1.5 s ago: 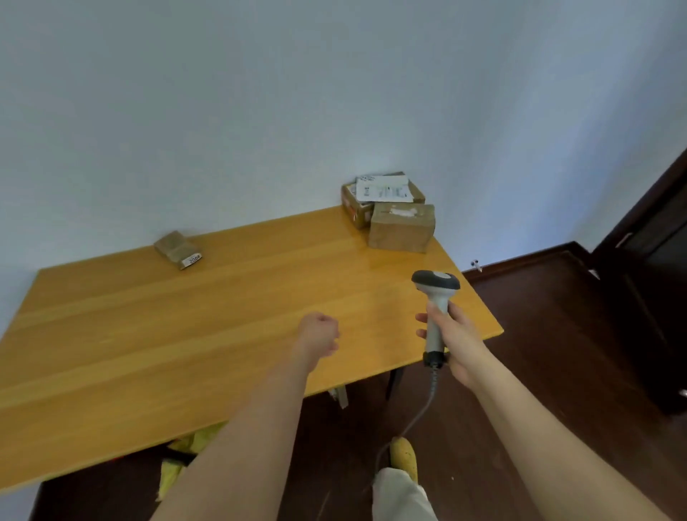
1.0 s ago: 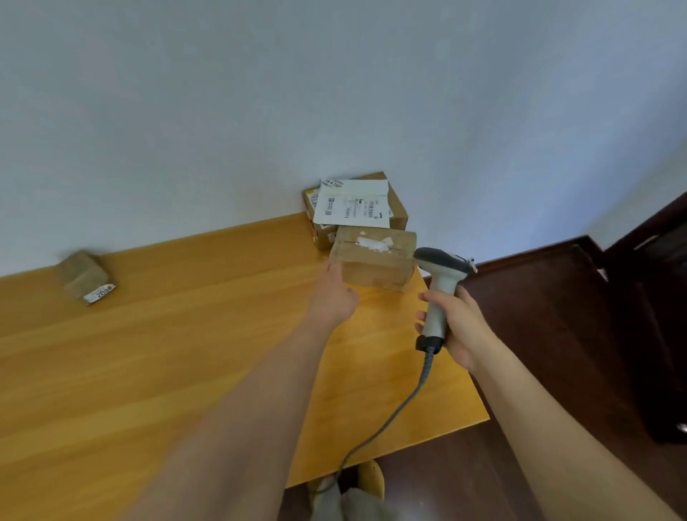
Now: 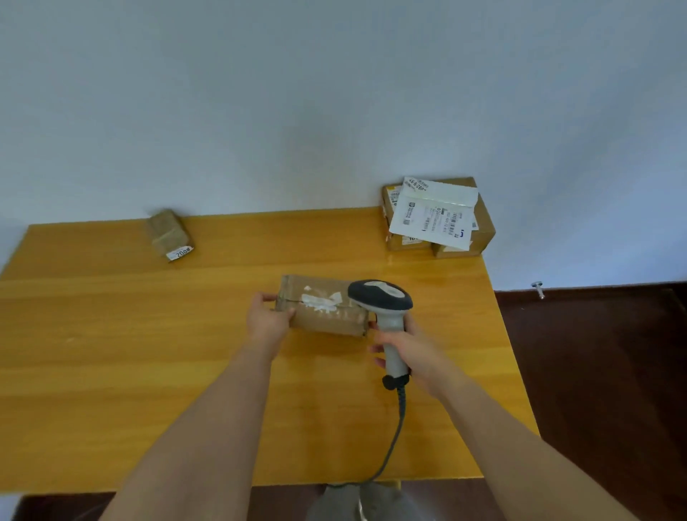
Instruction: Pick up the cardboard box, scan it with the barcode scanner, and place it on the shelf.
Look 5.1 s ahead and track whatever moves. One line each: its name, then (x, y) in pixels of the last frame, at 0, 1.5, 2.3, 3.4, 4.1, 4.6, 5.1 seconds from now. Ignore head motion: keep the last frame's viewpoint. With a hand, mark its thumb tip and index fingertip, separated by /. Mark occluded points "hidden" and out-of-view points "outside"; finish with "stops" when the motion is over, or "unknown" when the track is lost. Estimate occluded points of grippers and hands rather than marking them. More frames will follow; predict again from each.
grey barcode scanner: (389, 320) (322, 317) (241, 363) hidden hidden hidden hidden
taped cardboard box with torn label residue: (323, 305) (278, 317) (198, 362) hidden hidden hidden hidden
left hand: (292, 309)/(278, 300) (297, 344)/(265, 347) (215, 415)/(204, 391) unknown
right hand: (371, 338)/(377, 312) (305, 300)/(296, 312) (215, 395)/(210, 354) unknown

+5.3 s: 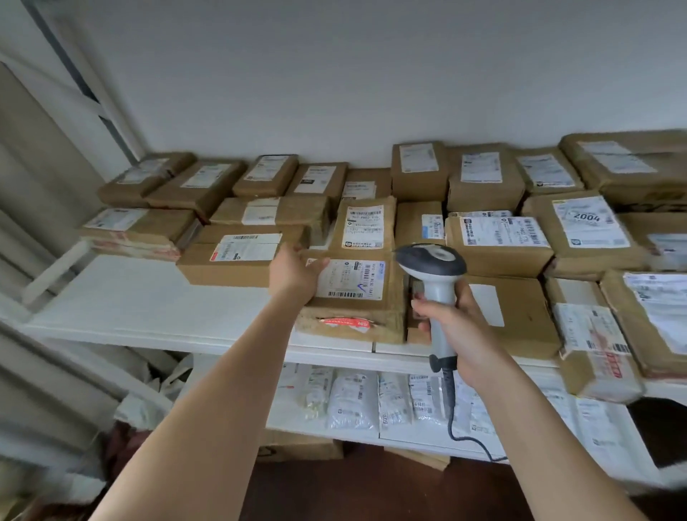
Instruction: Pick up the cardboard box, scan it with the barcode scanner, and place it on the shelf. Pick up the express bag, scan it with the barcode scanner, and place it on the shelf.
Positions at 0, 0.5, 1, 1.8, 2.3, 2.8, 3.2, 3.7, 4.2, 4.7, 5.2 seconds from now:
grey barcode scanner: (438, 294) outside hidden hidden hidden hidden hidden hidden hidden hidden hidden
left hand: (326, 256)/(297, 248) (522, 260)/(537, 263) outside unknown
right hand: (411, 300)/(425, 280) (636, 424)/(680, 389) unknown

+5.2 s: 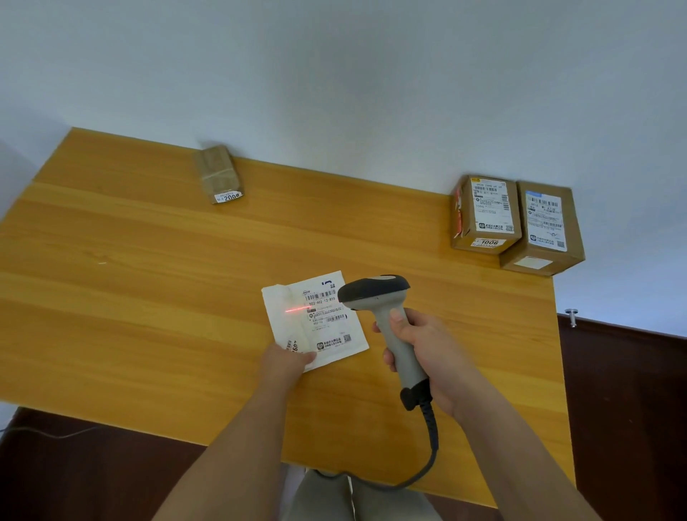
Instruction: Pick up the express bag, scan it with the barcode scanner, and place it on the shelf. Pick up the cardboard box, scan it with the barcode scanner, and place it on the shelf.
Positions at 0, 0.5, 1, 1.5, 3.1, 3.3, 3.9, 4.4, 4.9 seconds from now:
grey barcode scanner: (392, 327) (394, 333) (425, 355) outside hidden hidden hidden hidden hidden
white express bag: (315, 319) (311, 324) (308, 336) outside hidden hidden hidden hidden hidden
left hand: (318, 353)/(293, 348) (309, 358)/(294, 355) (300, 371)/(290, 361) outside unknown
right hand: (385, 310)/(371, 318) (388, 316)/(372, 322) (404, 344)/(394, 342) outside unknown

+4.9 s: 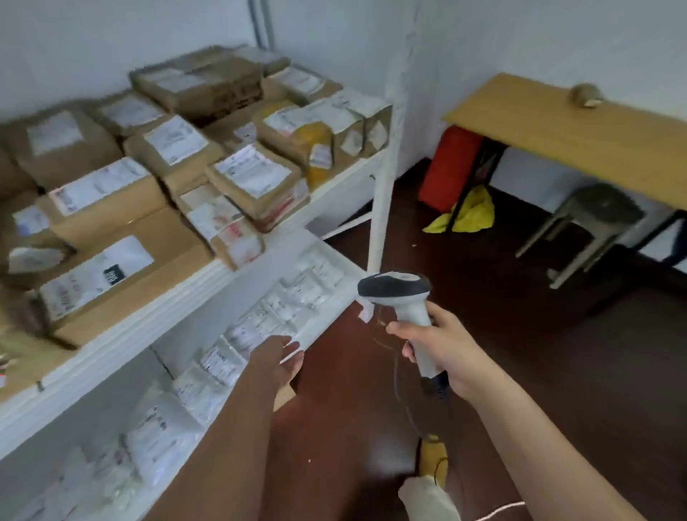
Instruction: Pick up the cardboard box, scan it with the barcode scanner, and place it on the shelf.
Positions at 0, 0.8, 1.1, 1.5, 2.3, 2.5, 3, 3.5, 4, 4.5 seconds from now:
grey barcode scanner: (411, 319) outside outside outside outside outside outside outside outside outside
left hand: (291, 342)/(296, 341) (667, 170)/(671, 174) outside outside outside outside outside outside outside outside
right hand: (386, 327)/(390, 313) outside outside outside outside outside outside outside outside outside

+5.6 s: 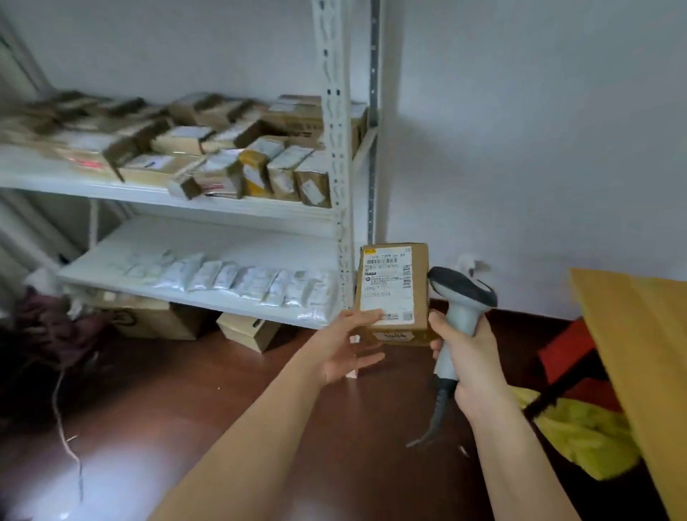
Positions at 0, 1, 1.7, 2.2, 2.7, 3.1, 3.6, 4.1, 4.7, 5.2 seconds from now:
grey barcode scanner: (460, 314) (75, 169) (46, 137) (56, 124) (120, 174) (239, 307) outside hidden hidden hidden
small cardboard box labeled 1006: (392, 292) outside (14, 142) outside hidden hidden hidden hidden hidden hidden
left hand: (384, 315)/(376, 312) outside/(3, 208) (14, 144)/(25, 162) (16, 140)/(9, 140) (141, 163)/(130, 159) (294, 256)/(293, 258) outside outside unknown
right hand: (427, 313)/(445, 301) (53, 176)/(61, 169) (28, 140)/(41, 140) (42, 126)/(52, 123) (114, 170)/(129, 165) (238, 288)/(254, 290) outside unknown

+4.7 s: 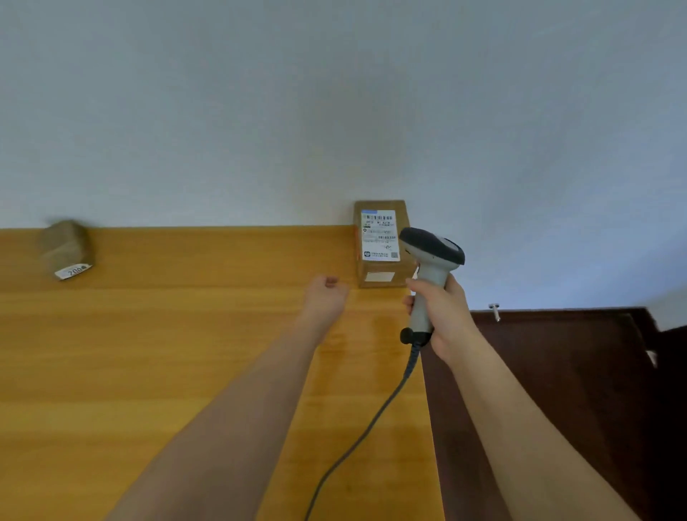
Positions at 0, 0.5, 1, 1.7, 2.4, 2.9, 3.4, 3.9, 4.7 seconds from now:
grey barcode scanner: (429, 277) (390, 278) (198, 384) (50, 412) (6, 450) outside outside hidden hidden
cardboard box with blue-cornered label: (383, 243) (351, 257) (153, 378) (157, 379) (157, 377) (160, 379) (72, 429) outside hidden
left hand: (344, 286)/(338, 281) (336, 280)/(333, 271) (153, 410)/(143, 419) (132, 416)/(134, 420) (139, 415)/(136, 419) (140, 424)/(137, 421) (50, 495)/(50, 491) outside unknown
right hand: (407, 280)/(415, 270) (373, 286)/(377, 273) (179, 401)/(183, 385) (30, 403)/(24, 416) outside outside outside unknown

